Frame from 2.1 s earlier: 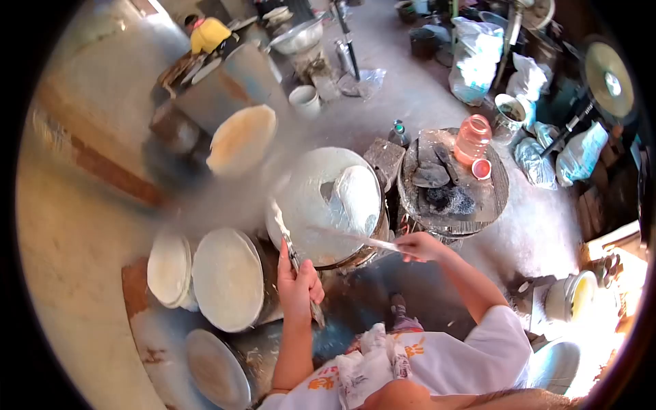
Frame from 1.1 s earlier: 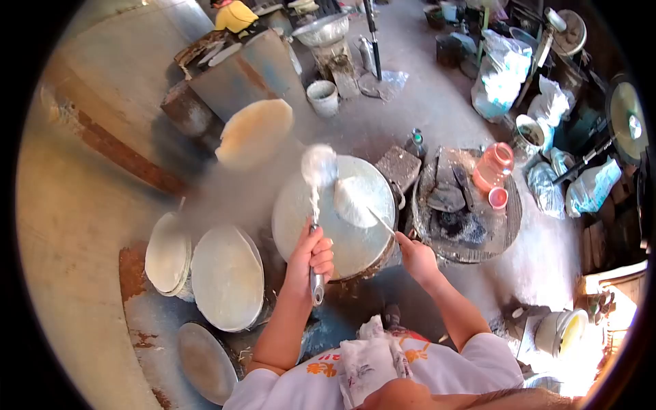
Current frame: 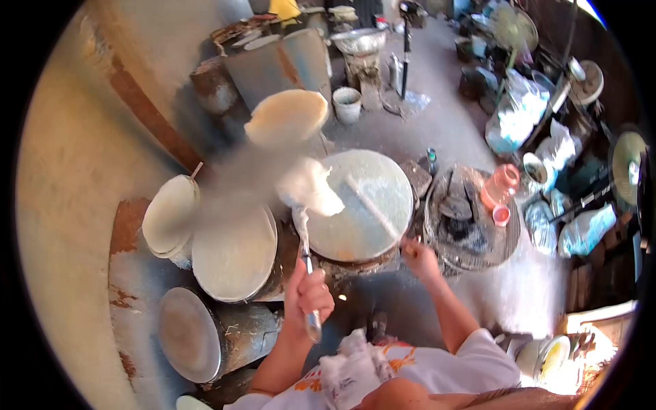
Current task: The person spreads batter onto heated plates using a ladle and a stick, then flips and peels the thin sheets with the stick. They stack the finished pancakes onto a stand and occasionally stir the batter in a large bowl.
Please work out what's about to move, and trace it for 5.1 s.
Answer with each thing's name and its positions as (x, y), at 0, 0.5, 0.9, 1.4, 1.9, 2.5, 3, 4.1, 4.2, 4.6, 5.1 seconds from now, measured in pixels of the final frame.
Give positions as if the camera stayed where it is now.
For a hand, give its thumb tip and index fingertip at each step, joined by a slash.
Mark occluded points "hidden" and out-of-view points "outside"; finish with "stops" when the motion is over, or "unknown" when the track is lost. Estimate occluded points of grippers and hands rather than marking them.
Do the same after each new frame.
metal ladle: (303, 238) (161, 317) (134, 331) (154, 330) (160, 327) (162, 341) (161, 359) (187, 378) (187, 373) (190, 361) (199, 377)
flat wooden spreading stick: (377, 212) (270, 266) (219, 242) (216, 267) (189, 318) (176, 313) (164, 325) (167, 339) (156, 321) (161, 332) (177, 341)
left hand: (299, 261)/(298, 287) (161, 330)/(167, 349) (134, 340)/(137, 352) (155, 338)/(158, 350) (165, 333)/(167, 339) (172, 346)/(163, 341) (180, 371)/(169, 366) (209, 379)/(196, 383) (210, 375)/(200, 379) (215, 369)/(204, 371) (222, 383)/(214, 385)
right hand: (403, 252)/(403, 244) (311, 303)/(310, 296) (246, 255)/(243, 246) (243, 288)/(238, 276) (217, 338)/(207, 329) (207, 329)/(199, 325) (192, 330)/(185, 329) (180, 312)/(177, 318) (171, 300)/(168, 305) (172, 305)/(169, 311) (182, 304)/(179, 312)

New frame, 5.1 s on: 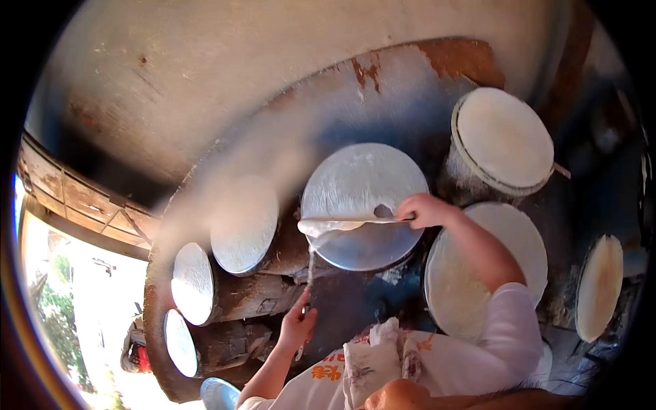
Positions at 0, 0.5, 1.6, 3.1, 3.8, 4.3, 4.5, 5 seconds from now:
metal ladle: (312, 269) (305, 306) (134, 337) (291, 283) (266, 313) (199, 392) (180, 408) (184, 376)
flat wooden spreading stick: (354, 219) (368, 216) (318, 269) (393, 258) (355, 265) (340, 251) (383, 238) (350, 293)
left hand: (316, 313)/(309, 291) (327, 299)/(317, 277) (221, 303)/(217, 277) (321, 227)/(329, 217) (335, 267)/(336, 260) (275, 287)/(272, 305) (237, 328)/(237, 346) (193, 394)/(189, 382)
right hand: (412, 224)/(399, 219) (410, 248)/(400, 241) (318, 293)/(324, 284) (388, 295)/(396, 282) (351, 293)/(355, 285) (363, 287)/(365, 276) (389, 275)/(393, 268) (366, 288)/(370, 285)

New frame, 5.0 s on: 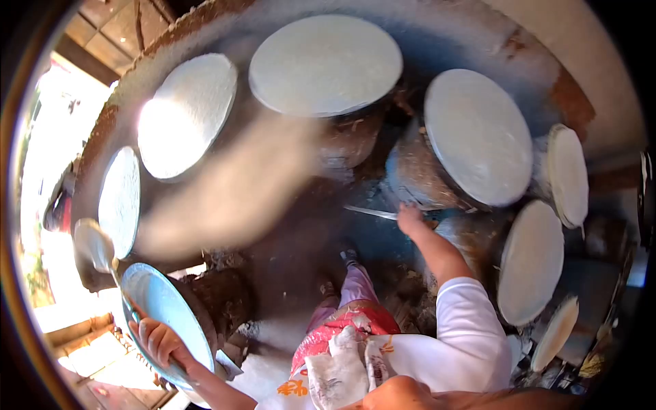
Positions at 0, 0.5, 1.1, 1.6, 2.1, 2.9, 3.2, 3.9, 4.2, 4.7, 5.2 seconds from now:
metal ladle: (121, 289) (142, 336) (171, 297) (134, 283) stops
flat wooden spreading stick: (377, 213) (395, 217) (161, 206) (150, 89) (206, 42) outside outside (123, 139) (100, 164) (105, 165) (94, 174)
thin round pancake: (187, 115) (187, 115) (187, 115) (187, 115) (192, 116) (163, 99) (147, 90) (187, 114) stops
left hand: (131, 325)/(128, 301) (140, 341)/(146, 350) (167, 285)/(173, 283) (139, 141)/(125, 134) (144, 128)/(146, 134) (98, 116)/(104, 113) (83, 106)/(89, 104) (114, 247)/(107, 239) (105, 242)/(101, 237) (101, 258)/(97, 256) (106, 248)/(103, 252)
right hand: (402, 216)/(403, 215) (409, 210)/(410, 206) (201, 228)/(197, 212) (168, 139)/(171, 134) (218, 86)/(221, 83) (202, 40)/(210, 33) (198, 25)/(210, 12) (145, 144)/(149, 131) (121, 149)/(122, 149) (122, 151)/(123, 150) (111, 155)/(112, 151)

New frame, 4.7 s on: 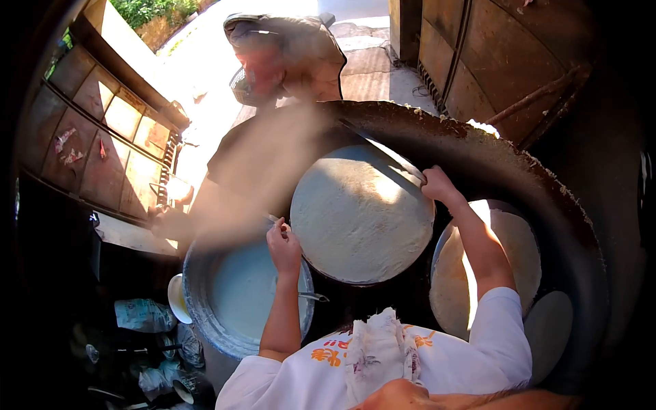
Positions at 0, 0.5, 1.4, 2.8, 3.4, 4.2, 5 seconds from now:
flat wooden spreading stick: (390, 154) (375, 147) (382, 188) (551, 265) (564, 389) hidden hidden
thin round pancake: (362, 214) (363, 216) (358, 207) (498, 285) (525, 409) outside outside
left hand: (288, 232)/(283, 219) (301, 227)/(287, 213) (300, 159)/(301, 158) (496, 212)/(495, 206) (558, 379)/(562, 382) unknown
right hand: (424, 188)/(423, 183) (416, 178)/(421, 175) (420, 203)/(422, 198) (547, 287)/(547, 287) outside outside outside

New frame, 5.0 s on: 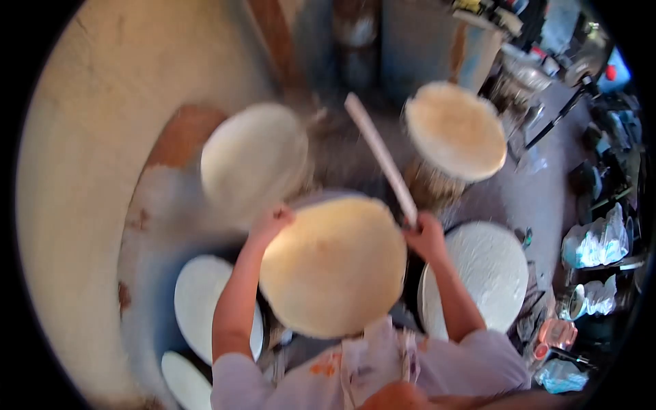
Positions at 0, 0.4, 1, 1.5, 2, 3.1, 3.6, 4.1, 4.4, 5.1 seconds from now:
flat wooden spreading stick: (383, 162) (443, 200) (564, 120) (514, 129) hidden outside outside (138, 376) (123, 352) (95, 352)
thin round pancake: (333, 266) (330, 323) (475, 128) hidden hidden hidden hidden hidden hidden hidden
thin round pancake: (188, 381) (188, 381) (188, 381) (188, 381) (188, 381) (188, 381) (188, 381) (201, 382) (181, 391) (168, 389)
left hand: (293, 219)/(288, 219) (275, 345)/(278, 343) (447, 89)/(441, 84) (406, 165)/(416, 157) (318, 387)/(305, 379) outside outside outside outside outside
right hand: (404, 231)/(416, 229) (416, 279)/(424, 279) (544, 139)/(550, 141) (499, 162)/(497, 154) (464, 211)/(461, 211) outside outside (170, 393)/(173, 390) (147, 365)/(144, 361) (124, 364)/(122, 357)

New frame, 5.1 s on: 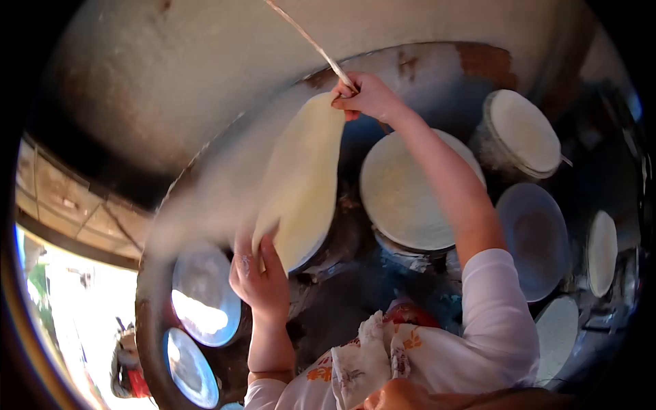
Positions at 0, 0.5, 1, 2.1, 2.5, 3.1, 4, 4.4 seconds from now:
flat wooden spreading stick: (316, 46) (583, 113) (562, 136) outside outside outside outside outside
thin round pancake: (299, 184) (534, 115) (515, 134) hidden hidden hidden hidden hidden
left hand: (260, 240)/(236, 219) (518, 122)/(524, 121) (504, 139)/(508, 130) outside outside outside outside outside
right hand: (336, 103)/(354, 96) (569, 140)/(570, 139) (552, 161)/(551, 160) outside outside outside outside outside

